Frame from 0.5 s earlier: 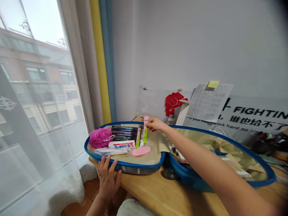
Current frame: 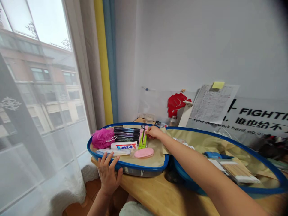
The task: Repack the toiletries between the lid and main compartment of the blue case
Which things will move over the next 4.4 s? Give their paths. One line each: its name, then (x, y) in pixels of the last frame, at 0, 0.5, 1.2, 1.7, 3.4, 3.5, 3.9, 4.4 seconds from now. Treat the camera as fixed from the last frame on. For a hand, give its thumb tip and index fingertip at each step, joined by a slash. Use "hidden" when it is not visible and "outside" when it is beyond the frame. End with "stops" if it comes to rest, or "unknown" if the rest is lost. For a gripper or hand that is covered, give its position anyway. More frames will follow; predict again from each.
pink and green slim pack: (196, 166) (196, 166) (196, 166) (196, 166) (146, 139) stops
right hand: (144, 133)/(145, 134) (144, 135)/(146, 135) (181, 152)/(180, 149) (200, 170)/(196, 165) (144, 134)/(146, 135) unknown

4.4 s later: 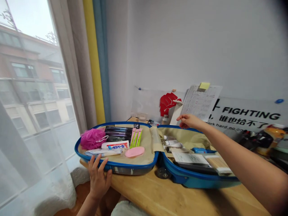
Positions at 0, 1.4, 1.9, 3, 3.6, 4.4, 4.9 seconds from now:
small white tube: (176, 145) (176, 145) (176, 145) (174, 145) (146, 128) (114, 139) (115, 139)
long white printed box: (190, 158) (186, 157) (188, 157) (181, 158) stops
right hand: (180, 121)/(176, 121) (207, 164)/(189, 155) (207, 165)/(189, 153) (182, 147)/(178, 145) (153, 131)/(152, 131) (119, 140)/(121, 138) (123, 132)/(124, 131)

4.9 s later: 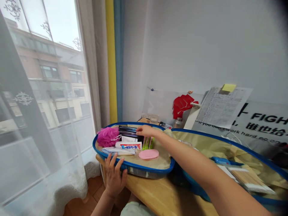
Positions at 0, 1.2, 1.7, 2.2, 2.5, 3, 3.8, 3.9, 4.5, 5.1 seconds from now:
small white tube with cap: hidden (179, 129) (134, 133) (126, 138) stops
small white bottle with black cap: hidden hidden hidden hidden hidden hidden (182, 142) (183, 140) (135, 129) (125, 133)
right hand: (136, 133)/(136, 132) (179, 133)/(178, 132) (133, 133)/(135, 132) (127, 138)/(127, 135) (128, 138)/(129, 135) (144, 125)/(144, 126) (184, 144)/(185, 144) (186, 143)/(187, 141) (139, 129)/(139, 127) (127, 135)/(128, 131)

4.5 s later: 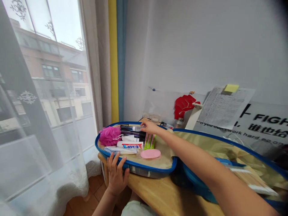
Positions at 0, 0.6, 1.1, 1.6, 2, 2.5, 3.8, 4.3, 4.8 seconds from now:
small white bottle with black cap: (137, 128) (127, 133) stops
cream bottle with dark cap: (193, 158) (193, 158) (193, 158) (193, 158) (193, 157) (190, 140) (127, 145) stops
long white printed box: (217, 170) (217, 170) (217, 170) (217, 170) (217, 170) (217, 170) (217, 170) (217, 170) (201, 147)
right hand: (140, 129)/(141, 127) (128, 134)/(129, 131) (139, 127)/(136, 125) (194, 150)/(186, 148) (201, 159)/(190, 154) (193, 146)/(190, 143) (132, 144)/(130, 141) (201, 152)/(190, 148) unknown

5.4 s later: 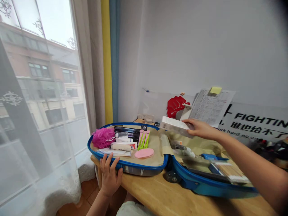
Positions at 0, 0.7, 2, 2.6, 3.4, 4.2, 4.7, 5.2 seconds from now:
long white printed box: (176, 126) (118, 126) stops
long black cylindrical case: (209, 175) hidden (206, 173) (145, 145) (123, 154) stops
small white box with orange mark: (176, 142) (176, 142) (176, 142) (176, 142) (176, 142) (175, 142) (176, 142) (167, 134)
left hand: (119, 166)/(118, 157) (119, 166)/(119, 157) (119, 166)/(118, 156) (118, 167)/(116, 156) (119, 152)/(121, 145) stops
right hand: (187, 130)/(180, 123) (123, 128)/(124, 125) (216, 182)/(201, 174) (147, 148)/(144, 139) (130, 146)/(129, 133) (178, 144)/(178, 142) (179, 142)/(180, 141) (166, 128)/(165, 127)

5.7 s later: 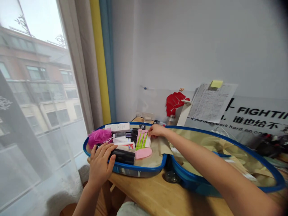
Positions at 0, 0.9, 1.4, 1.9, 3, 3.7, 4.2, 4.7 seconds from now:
small clear bottle: (179, 145) (178, 145) (177, 144) (180, 122) (118, 135) (121, 136) stops
white and pale green bottle: (184, 151) (184, 151) (184, 151) (184, 151) (184, 151) (184, 151) (181, 149) (151, 127)
right hand: (146, 133)/(148, 134) (186, 146)/(180, 144) (185, 147)/(178, 144) (187, 126)/(184, 124) (124, 139)/(124, 132) (182, 143)/(178, 142) (189, 153)/(182, 150) (157, 130)/(155, 125)

